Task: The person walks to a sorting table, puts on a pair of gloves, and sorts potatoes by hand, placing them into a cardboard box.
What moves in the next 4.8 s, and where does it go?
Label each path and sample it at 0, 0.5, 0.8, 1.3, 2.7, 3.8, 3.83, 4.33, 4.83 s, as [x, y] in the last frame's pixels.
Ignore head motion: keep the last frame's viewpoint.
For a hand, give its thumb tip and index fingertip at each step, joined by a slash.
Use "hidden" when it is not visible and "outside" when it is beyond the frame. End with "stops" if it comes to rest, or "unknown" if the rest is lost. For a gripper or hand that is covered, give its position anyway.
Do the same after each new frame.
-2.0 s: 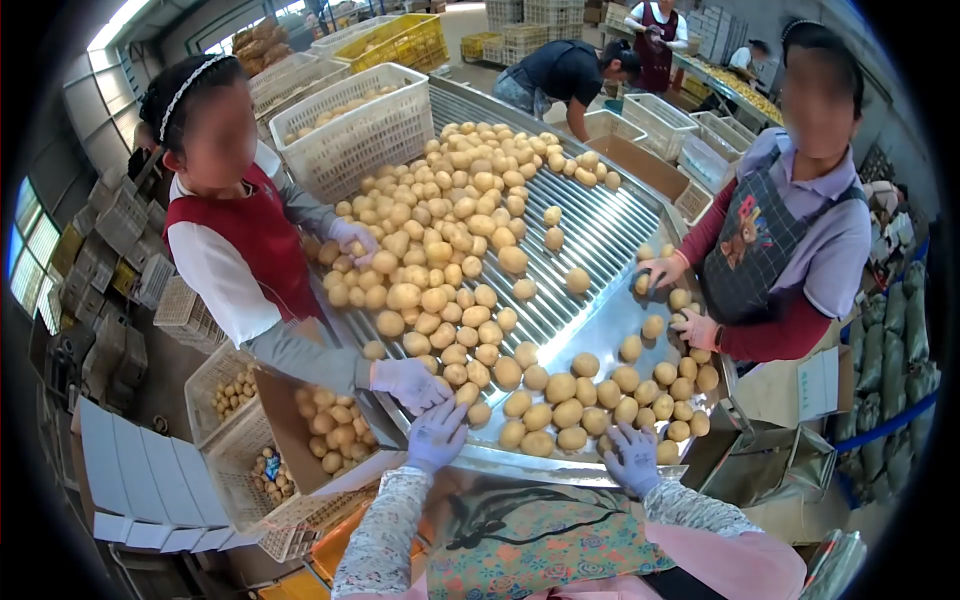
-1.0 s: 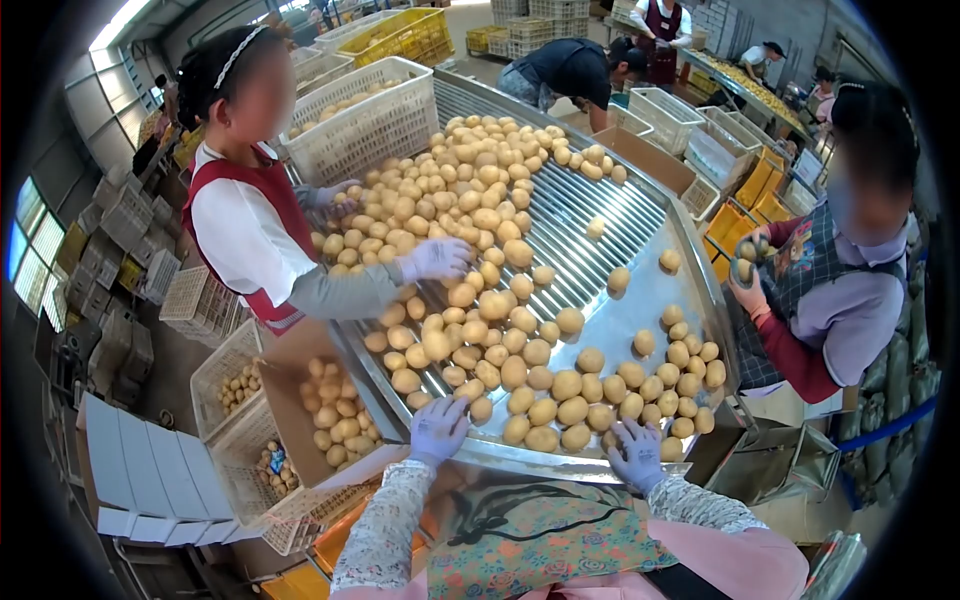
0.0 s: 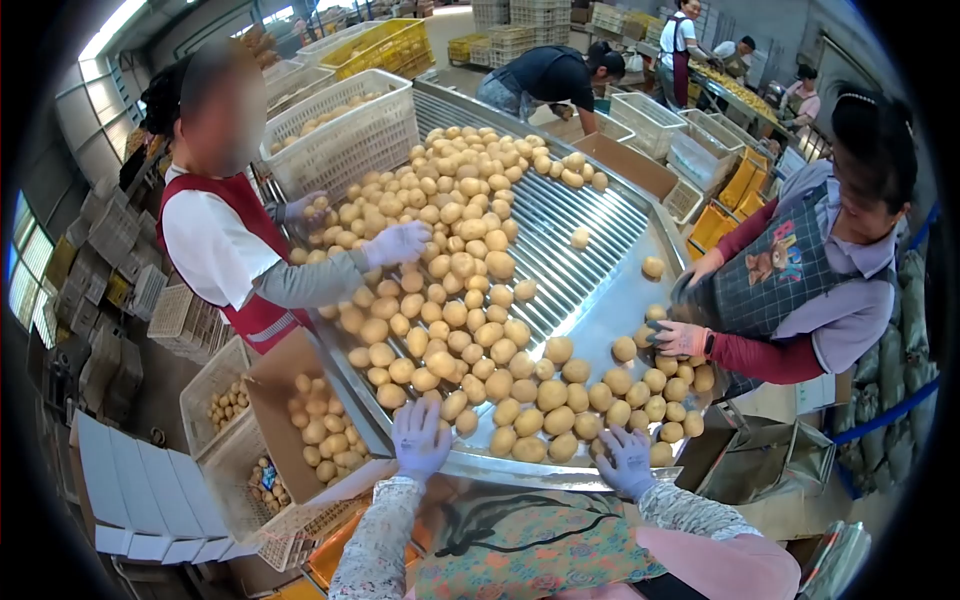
left hand: [449, 431]/[438, 403] [496, 418]/[463, 391] [509, 441]/[492, 400] [547, 440]/[546, 410] [452, 430]/[435, 395] [524, 449]/[530, 429] [518, 448]/[523, 429] [469, 438]/[457, 413] [378, 560]/[381, 560]
right hand: [599, 460]/[605, 434] [590, 458]/[600, 427] [513, 450]/[518, 414] [532, 359]/[543, 333] [542, 396]/[553, 365] [477, 307]/[472, 298] [475, 310]/[470, 302] [476, 393]/[476, 370] [556, 439]/[549, 404]

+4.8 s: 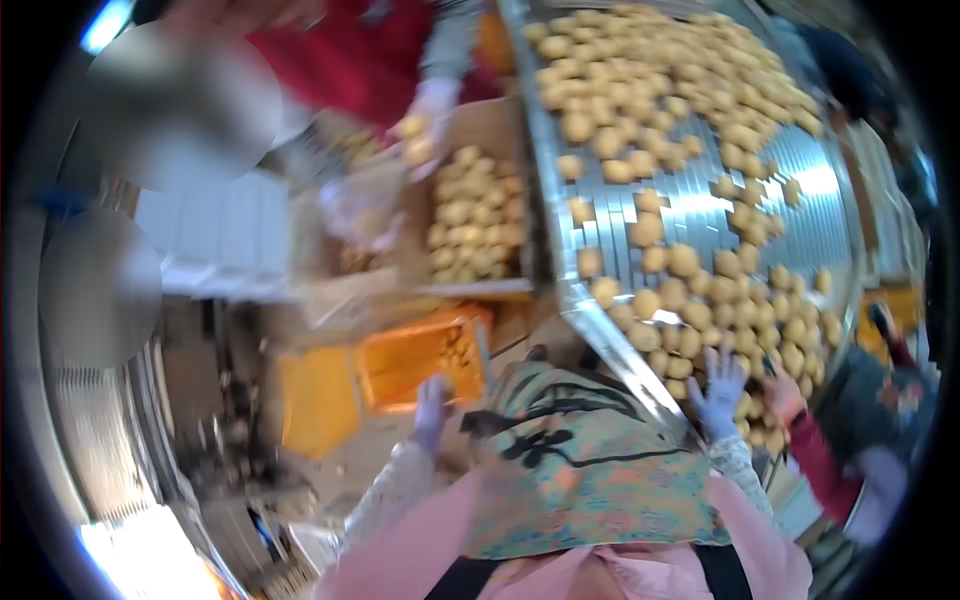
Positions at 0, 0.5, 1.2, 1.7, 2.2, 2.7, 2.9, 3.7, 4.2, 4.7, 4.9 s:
small yellow potato: hidden hidden hidden [651, 361] [615, 367] [511, 374] [441, 396] hidden hidden hidden hidden
left hand: [443, 381]/[443, 381] [634, 335]/[642, 289] [668, 377]/[680, 355] [654, 344]/[664, 338] [635, 348]/[644, 345] [506, 361]/[522, 345] [428, 379]/[441, 379] [609, 339]/[612, 311] [674, 325]/[678, 283] [652, 288]/[668, 259] [660, 280]/[668, 259]
right hand: [687, 379]/[708, 345] [684, 361]/[708, 334] [752, 285]/[759, 269] [706, 339]/[712, 317] [723, 284]/[735, 268] [582, 325]/[575, 285] [687, 367]/[702, 333] [715, 400]/[730, 381] [702, 385]/[710, 368] [692, 274]/[691, 263] [696, 281]/[694, 268]

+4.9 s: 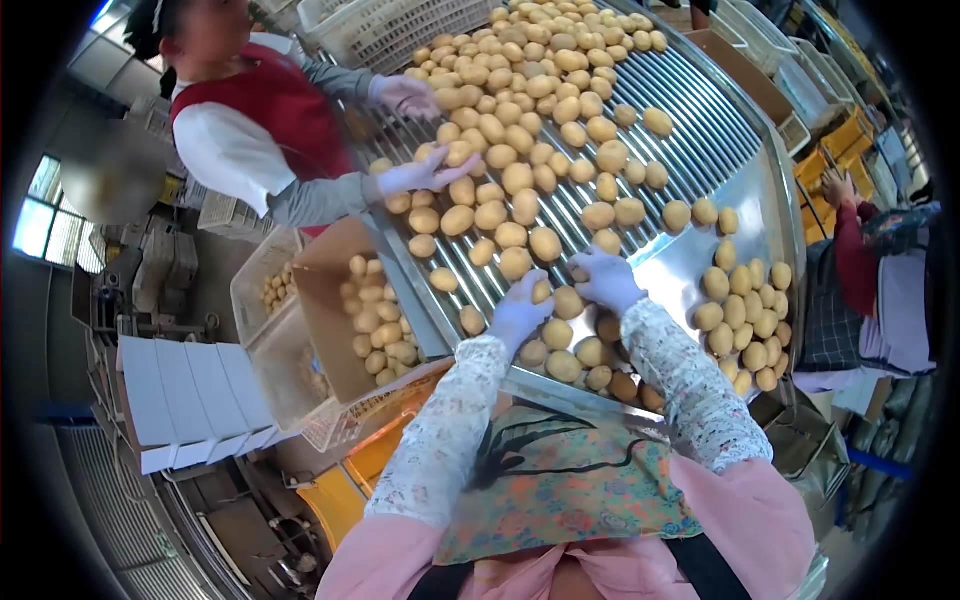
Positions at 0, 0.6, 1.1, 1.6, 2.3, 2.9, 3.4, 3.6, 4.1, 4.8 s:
oval yellow potato: [540, 291] [468, 352] [458, 368] [461, 375] [400, 409] hidden hidden hidden hidden hidden
round yellow potato: [579, 273] [491, 370] [477, 391] [468, 408] [414, 434] [338, 362] [391, 396] [403, 416] [389, 470] hidden
left hand: [543, 300]/[544, 277] [441, 347]/[486, 332] [435, 366]/[472, 345] [438, 367]/[477, 363] [383, 407]/[405, 401] [310, 353]/[330, 329] [370, 377]/[388, 369] [387, 395]/[399, 394] [376, 458]/[389, 458] [488, 367]/[472, 330]
right hand: [581, 281]/[574, 270] [501, 390]/[498, 332] [488, 404]/[471, 369] [486, 420]/[461, 389] [539, 389]/[525, 366] [556, 387]/[546, 362] [558, 373]/[550, 348] [576, 375]/[567, 353] [621, 376]/[613, 357] [633, 383]/[656, 349]

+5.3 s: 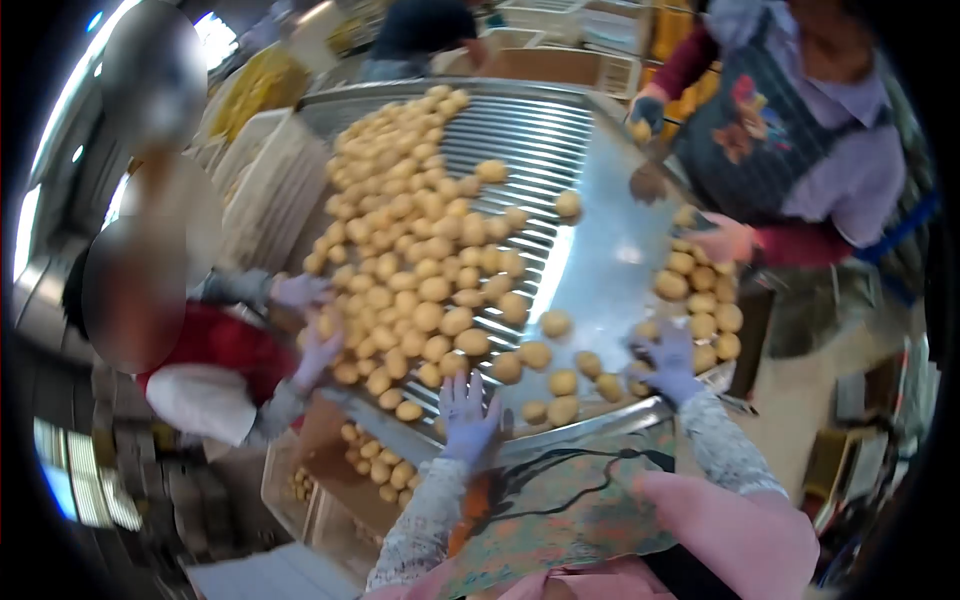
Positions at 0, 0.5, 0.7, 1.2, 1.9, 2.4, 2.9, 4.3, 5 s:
left hand: [502, 408]/[482, 375] [488, 383]/[483, 379] [384, 352]/[364, 343] [369, 333]/[341, 340] [496, 375]/[482, 354] [535, 412]/[512, 382] [535, 417]/[531, 406] [515, 422]/[510, 408] [471, 428]/[488, 425]
right hand: [632, 373]/[638, 340] [548, 366]/[536, 347] [517, 260]/[510, 248] [345, 244]/[344, 234] [514, 285]/[498, 265] [612, 389]/[604, 359] [609, 333]/[613, 310] [579, 366]/[579, 347] [610, 406]/[598, 378]

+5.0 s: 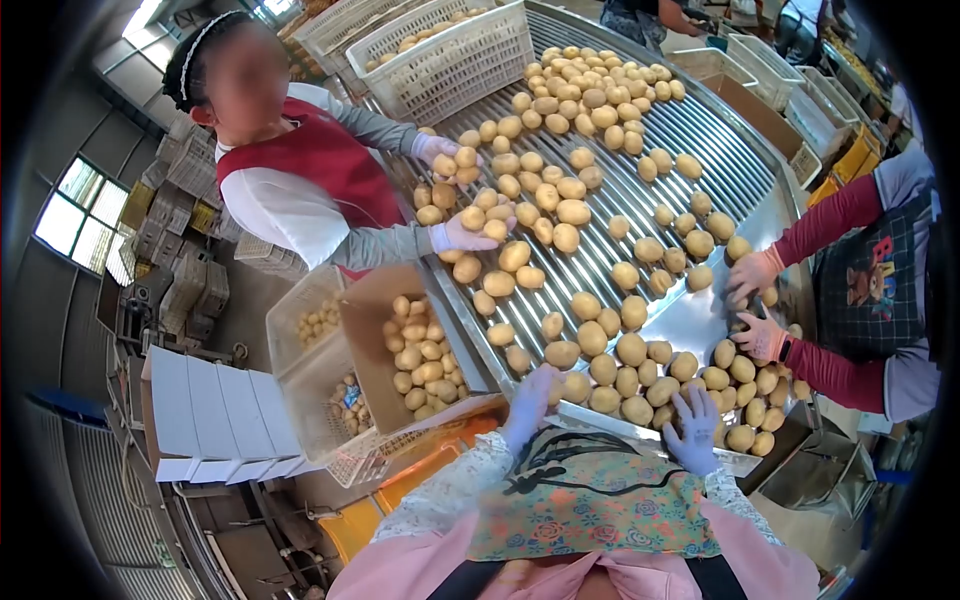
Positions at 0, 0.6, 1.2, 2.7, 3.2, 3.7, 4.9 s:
left hand: [552, 371]/[566, 377] [597, 380]/[594, 352] [747, 307]/[751, 327] [830, 477]/[857, 427] [544, 388]/[551, 354] [543, 383]/[548, 354] [539, 381]/[538, 369]
right hand: [666, 426]/[675, 396] [675, 427]/[683, 402] [676, 421]/[685, 401] [686, 433]/[694, 409] [680, 433]/[684, 412] stops

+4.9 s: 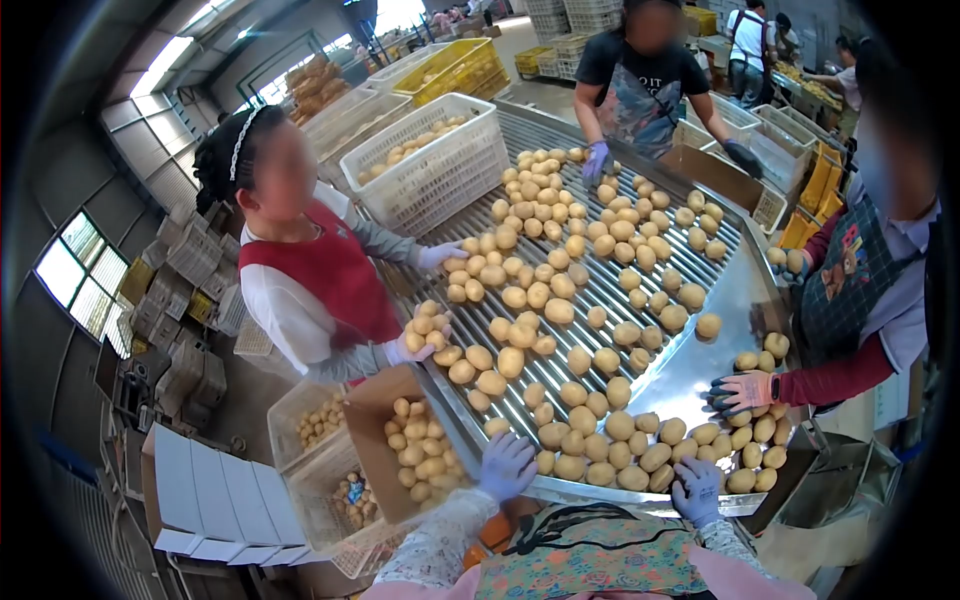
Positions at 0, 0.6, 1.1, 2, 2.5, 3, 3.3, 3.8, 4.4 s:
right hand: [677, 487]/[678, 469] [678, 485]/[679, 469] [679, 483]/[681, 468] [680, 484]/[681, 470] [680, 485]/[682, 470] [691, 482]/[701, 469] [689, 468]/[695, 454] stops

